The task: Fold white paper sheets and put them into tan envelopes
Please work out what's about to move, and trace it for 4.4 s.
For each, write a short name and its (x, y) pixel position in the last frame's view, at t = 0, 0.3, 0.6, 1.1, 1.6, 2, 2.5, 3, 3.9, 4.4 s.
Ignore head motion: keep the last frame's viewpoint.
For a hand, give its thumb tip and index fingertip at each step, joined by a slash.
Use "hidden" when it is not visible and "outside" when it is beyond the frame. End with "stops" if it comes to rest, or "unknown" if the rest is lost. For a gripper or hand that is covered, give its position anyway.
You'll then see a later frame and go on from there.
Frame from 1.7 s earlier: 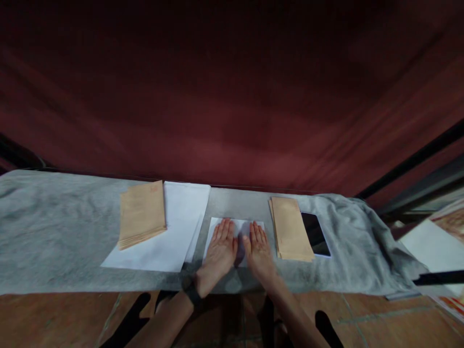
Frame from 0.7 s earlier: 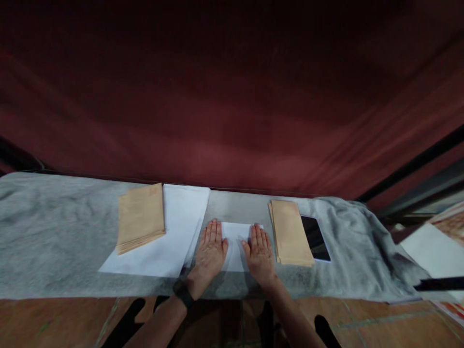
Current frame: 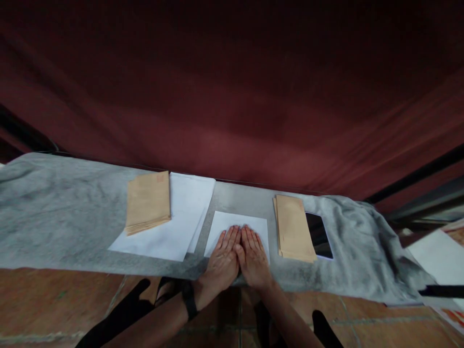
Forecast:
left hand: (235, 252)/(243, 232) (236, 254)/(239, 236) (234, 257)/(239, 239) (235, 251)/(237, 233) (235, 236)/(240, 222) (231, 231)/(233, 216) (224, 232)/(221, 216) (232, 247)/(235, 229) (222, 231)/(221, 222) (225, 235)/(225, 226)
right hand: (239, 248)/(241, 229) (243, 250)/(247, 231) (247, 251)/(252, 232) (250, 244)/(259, 226) (241, 235)/(242, 221) (242, 233)/(248, 219) (253, 237)/(261, 222) (243, 245)/(246, 229) (248, 245)/(254, 228) (241, 251)/(240, 229)

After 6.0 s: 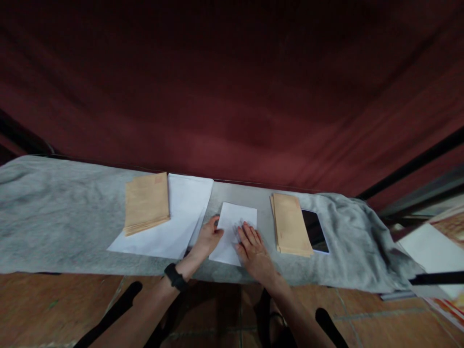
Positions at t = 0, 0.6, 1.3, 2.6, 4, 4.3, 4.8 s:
left hand: (224, 232)/(224, 219) (245, 248)/(248, 230) (240, 231)/(244, 220) (218, 261)/(236, 246) (221, 231)/(221, 221) (221, 231)/(220, 217) (221, 232)/(222, 222)
right hand: (240, 246)/(239, 229) (240, 250)/(241, 232) (228, 278)/(232, 251) (265, 259)/(247, 241) (257, 237)/(263, 221) (257, 238)/(260, 220) (257, 238)/(259, 224)

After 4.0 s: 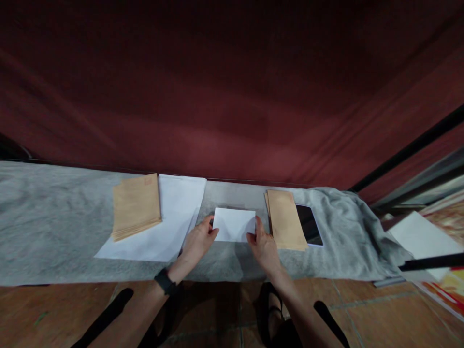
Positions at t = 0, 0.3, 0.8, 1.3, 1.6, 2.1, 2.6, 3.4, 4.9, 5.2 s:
left hand: (215, 231)/(215, 221) (215, 231)/(213, 217) (215, 231)/(216, 222) (215, 232)/(216, 223) (214, 232)/(217, 224) (233, 251)/(239, 231) (223, 243)/(220, 224) (235, 235)/(241, 217) (231, 243)/(235, 224) (227, 239)/(224, 222)
right hand: (252, 235)/(257, 218) (251, 236)/(255, 218) (251, 235)/(254, 221) (251, 236)/(253, 223) (251, 237)/(252, 228) (229, 244)/(233, 226) (238, 247)/(248, 228) (234, 225)/(234, 214) (234, 240)/(237, 224) (239, 238)/(247, 221)

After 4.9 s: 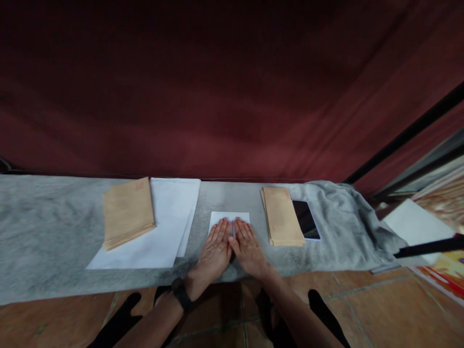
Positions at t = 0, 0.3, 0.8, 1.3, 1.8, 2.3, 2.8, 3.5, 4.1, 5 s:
left hand: (229, 243)/(232, 224) (224, 240)/(221, 222) (218, 238)/(212, 221) (234, 259)/(236, 241) (241, 266)/(241, 247) (238, 263)/(241, 242) (235, 239)/(243, 229) (239, 222)/(244, 211) (232, 230)/(235, 216) (217, 242)/(228, 232)
right hand: (231, 240)/(233, 223) (236, 238)/(243, 220) (243, 235)/(250, 219) (223, 238)/(220, 225) (222, 224)/(220, 215) (238, 224)/(238, 213) (240, 254)/(235, 241) (242, 259)/(235, 246) (242, 241)/(240, 225) (252, 234)/(248, 220)

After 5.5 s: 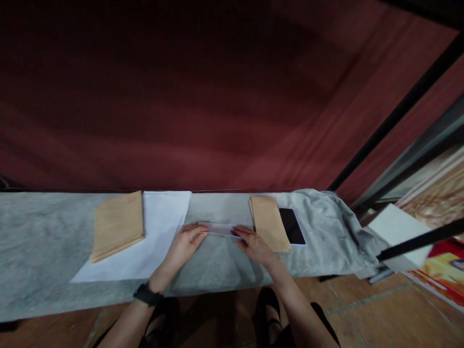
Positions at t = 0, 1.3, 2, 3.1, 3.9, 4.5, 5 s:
folded white paper sheet: (220, 230) (221, 241) stops
left hand: (206, 235)/(208, 234) (202, 235)/(209, 224) (214, 251)/(217, 232) (225, 259)/(228, 238) (227, 261)/(229, 239) (242, 270)/(244, 248) (229, 260)/(234, 243)
right hand: (239, 244)/(232, 235) (237, 235)/(239, 229) (221, 248)/(223, 232) (234, 238)/(233, 232) (239, 228)/(232, 228) stops

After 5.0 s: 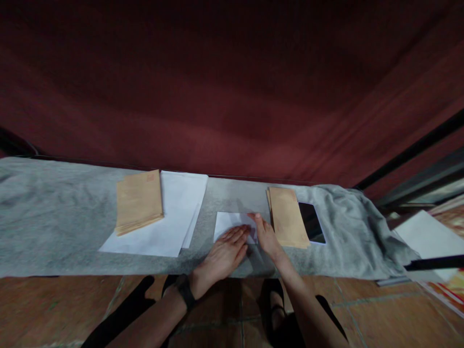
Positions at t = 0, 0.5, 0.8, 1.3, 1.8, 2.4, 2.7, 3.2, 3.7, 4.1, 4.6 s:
left hand: (247, 249)/(252, 232) (228, 231)/(224, 214) (225, 229)/(217, 214) (230, 234)/(232, 216) (241, 251)/(246, 232) (230, 241)/(231, 222) (224, 232)/(222, 217) (234, 231)/(235, 216) (219, 224)/(224, 213) (222, 221)/(224, 217) (220, 208)/(226, 211)
right hand: (258, 216)/(247, 215) (237, 234)/(241, 218) (243, 234)/(252, 218) (246, 234)/(252, 217) (238, 242)/(241, 223) (240, 242)/(248, 224) (244, 241)/(250, 223) (241, 236)/(245, 220) (245, 238)/(253, 221) (247, 238)/(251, 221) (244, 237)/(237, 221)

